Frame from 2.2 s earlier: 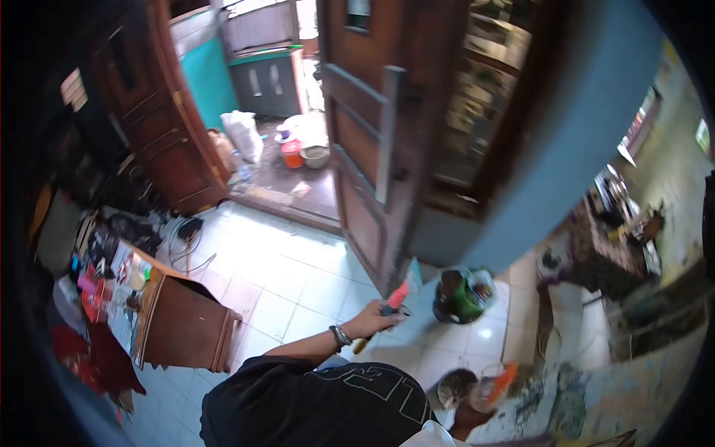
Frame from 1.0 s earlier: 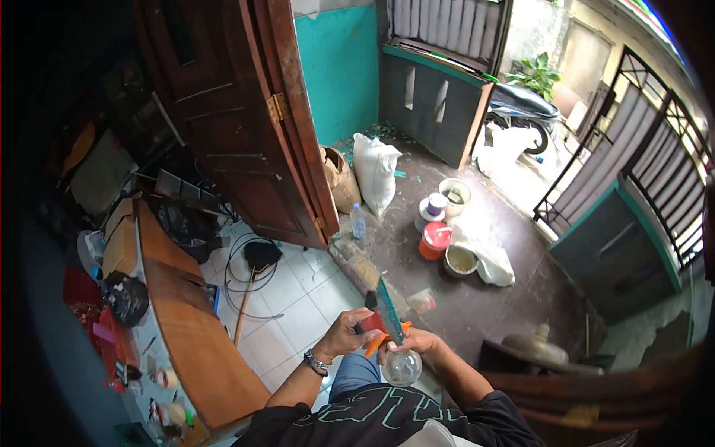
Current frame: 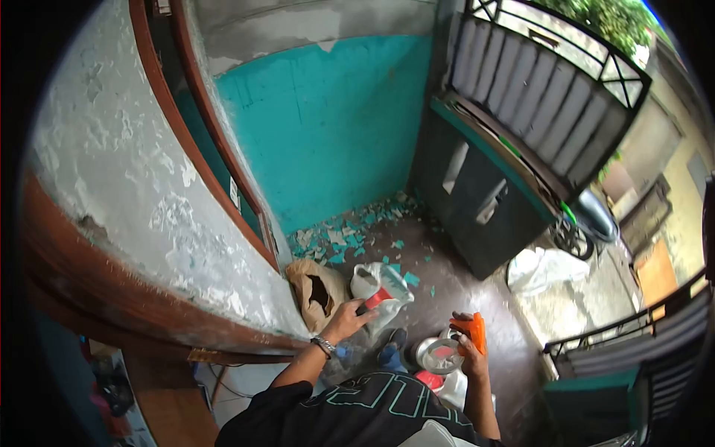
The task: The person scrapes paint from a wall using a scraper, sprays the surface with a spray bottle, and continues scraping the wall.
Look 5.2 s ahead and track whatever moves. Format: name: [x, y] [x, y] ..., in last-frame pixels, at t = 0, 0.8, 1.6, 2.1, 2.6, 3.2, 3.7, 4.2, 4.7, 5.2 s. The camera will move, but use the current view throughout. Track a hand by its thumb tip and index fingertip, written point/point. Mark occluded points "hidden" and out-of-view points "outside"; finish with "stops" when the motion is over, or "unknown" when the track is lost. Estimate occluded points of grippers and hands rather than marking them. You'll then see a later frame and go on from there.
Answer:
clear spray bottle with orange nozzle: [451, 346] [417, 101] [365, 74] [320, 76] [281, 90] [272, 108] [291, 85] [340, 81] [389, 76] [400, 79]
long paint scraper with red neck and yellow grip: [364, 307] [379, 210] [400, 283] [402, 291] [428, 317] [428, 314] [403, 319] [386, 304] [368, 289] [361, 280]
left hand: [377, 311]/[372, 302] [388, 207]/[386, 215] [400, 274]/[402, 279] [407, 285]/[411, 291] [423, 314]/[430, 319] [424, 311]/[430, 317] [397, 313]/[403, 316] [378, 304]/[385, 311] [361, 279]/[365, 288] [359, 267]/[362, 276]
right hand: [460, 339]/[461, 312] [405, 85]/[406, 84] [350, 61]/[351, 63] [304, 64]/[307, 66] [261, 81]/[264, 81] [252, 102]/[255, 101] [275, 79]/[277, 79] [328, 70]/[331, 71] [381, 63]/[384, 65] [392, 69]/[395, 71]

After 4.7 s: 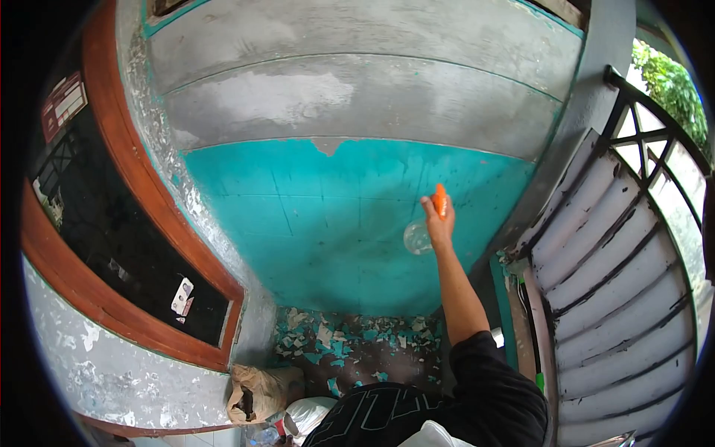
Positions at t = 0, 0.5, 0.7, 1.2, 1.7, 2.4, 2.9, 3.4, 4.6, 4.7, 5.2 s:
clear spray bottle with orange nozzle: [426, 225] [441, 238] [429, 251] [368, 246] [328, 249] [280, 239] [280, 227] [446, 228] [465, 253] [459, 254] [479, 256]
long paint scraper with red neck and yellow grip: [284, 435] [278, 428] [279, 426] [286, 442] [278, 427] [282, 421] [281, 436] [277, 402] [360, 317] [358, 309] [355, 293]
left hand: [282, 424]/[283, 431] [284, 415]/[284, 424] [285, 419]/[286, 428] [290, 437]/[292, 443] [281, 421]/[284, 426] [285, 413]/[289, 416] [283, 428]/[288, 432] [281, 393]/[283, 399] [370, 312]/[367, 319] [369, 305]/[366, 311] [368, 290]/[365, 295]
right hand: [422, 197]/[429, 198] [436, 214]/[442, 217] [421, 228]/[427, 230] [353, 225]/[361, 222] [307, 231]/[318, 229] [254, 223]/[265, 218] [263, 205]/[272, 202] [452, 199]/[461, 191] [461, 230]/[464, 231] [453, 233]/[456, 232] [483, 240]/[485, 243]

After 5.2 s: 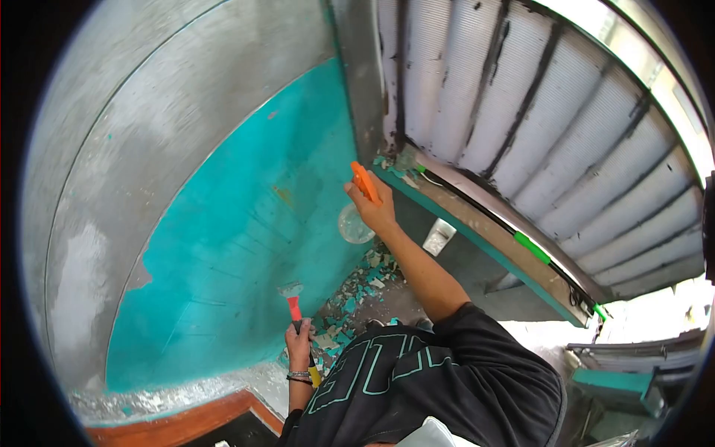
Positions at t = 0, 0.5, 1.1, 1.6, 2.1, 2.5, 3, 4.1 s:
clear spray bottle with orange nozzle: [359, 209] [542, 277] [580, 300] stops
long paint scraper with red neck and yellow grip: [299, 331] [321, 322] [373, 301] [369, 302] [370, 245] [274, 222] [241, 205] [246, 202]
left hand: [305, 319]/[308, 322] [331, 314]/[331, 318] [384, 294]/[382, 298] [373, 284]/[377, 287] [380, 243]/[368, 239] [269, 297]/[256, 267] [222, 275]/[213, 252] [232, 294]/[219, 269]
right hand: [347, 188]/[353, 185] [551, 256]/[558, 250] [582, 286]/[596, 280] [555, 314]/[568, 313] [391, 239]/[386, 219] [293, 163]/[282, 169] [238, 181]/[249, 180] [242, 177]/[251, 179]

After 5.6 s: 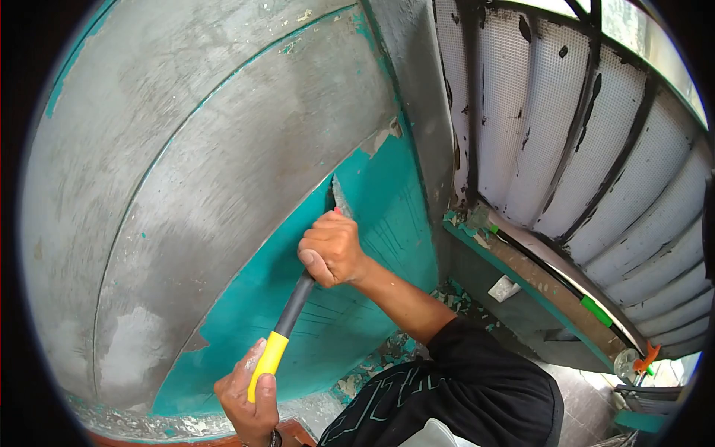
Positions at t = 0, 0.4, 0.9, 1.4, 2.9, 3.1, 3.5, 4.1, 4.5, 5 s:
long paint scraper with red neck and yellow grip: [305, 285] [339, 229] [356, 235] [328, 285] [362, 236] [353, 236] [335, 202] [435, 123] [407, 104] [399, 107]
left hand: [268, 370]/[258, 339] [289, 305]/[285, 274] [314, 300]/[309, 277] [303, 365]/[293, 342] [329, 300]/[322, 276] [317, 292]/[301, 272] [295, 234]/[263, 216] [334, 321]/[307, 287] [366, 419]/[355, 414] [362, 421]/[355, 424]
right hand: [306, 251]/[318, 254] [347, 190]/[353, 205] [359, 201]/[365, 208] [329, 255]/[339, 258] [370, 196]/[376, 209] [360, 208]/[369, 213] [324, 196]/[348, 192] [388, 121]/[393, 140] [369, 110]/[383, 130] [357, 108]/[372, 132]

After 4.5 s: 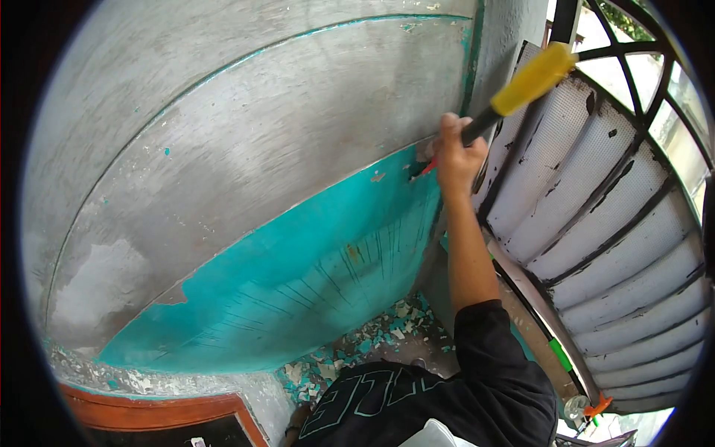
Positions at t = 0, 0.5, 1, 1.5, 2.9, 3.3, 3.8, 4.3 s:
long paint scraper with red neck and yellow grip: [480, 124] [481, 125] [467, 130] [471, 126] [469, 135] [404, 193] [369, 258] [395, 242]
left hand: [315, 411]/[304, 403] [309, 412]/[300, 413] [317, 418]/[311, 419] [312, 413]/[305, 410] [315, 393]/[307, 391] [298, 348]/[291, 327] [337, 326]/[324, 294] [372, 292]/[358, 270]
right hand: [446, 115]/[448, 137] [445, 110]/[445, 137] [436, 114]/[436, 141] [430, 120]/[432, 148] [438, 123]/[437, 140] [393, 183]/[408, 188] [359, 235]/[382, 235] [384, 212]/[402, 217]

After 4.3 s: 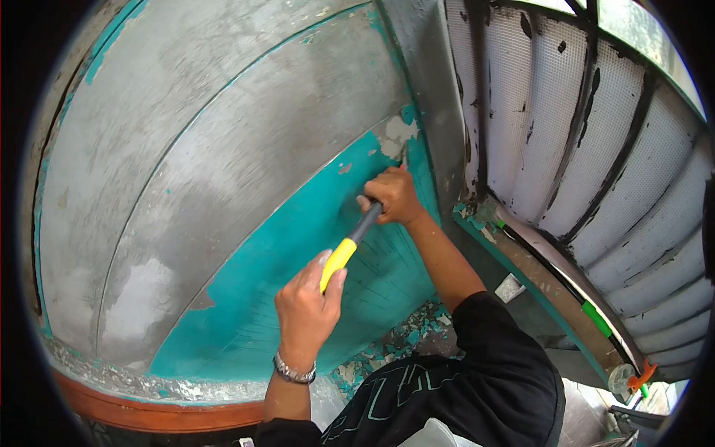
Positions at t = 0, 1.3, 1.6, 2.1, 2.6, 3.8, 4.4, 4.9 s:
long paint scraper with red neck and yellow grip: [366, 222] [356, 183] [346, 224] [382, 239] [392, 221] [385, 203] [403, 233] [448, 194]
left hand: [340, 269]/[327, 252] [321, 231]/[311, 211] [317, 281]/[309, 256] [365, 297]/[359, 268] [373, 268]/[367, 242] [361, 253]/[354, 229] [375, 286]/[368, 262] [375, 351]/[368, 334]
right hand: [360, 199]/[378, 199] [389, 146]/[378, 153] [376, 187]/[365, 187] [397, 204]/[387, 211] [410, 184]/[399, 191] [408, 171]/[395, 181] [421, 201]/[416, 202] [440, 189]/[449, 159]

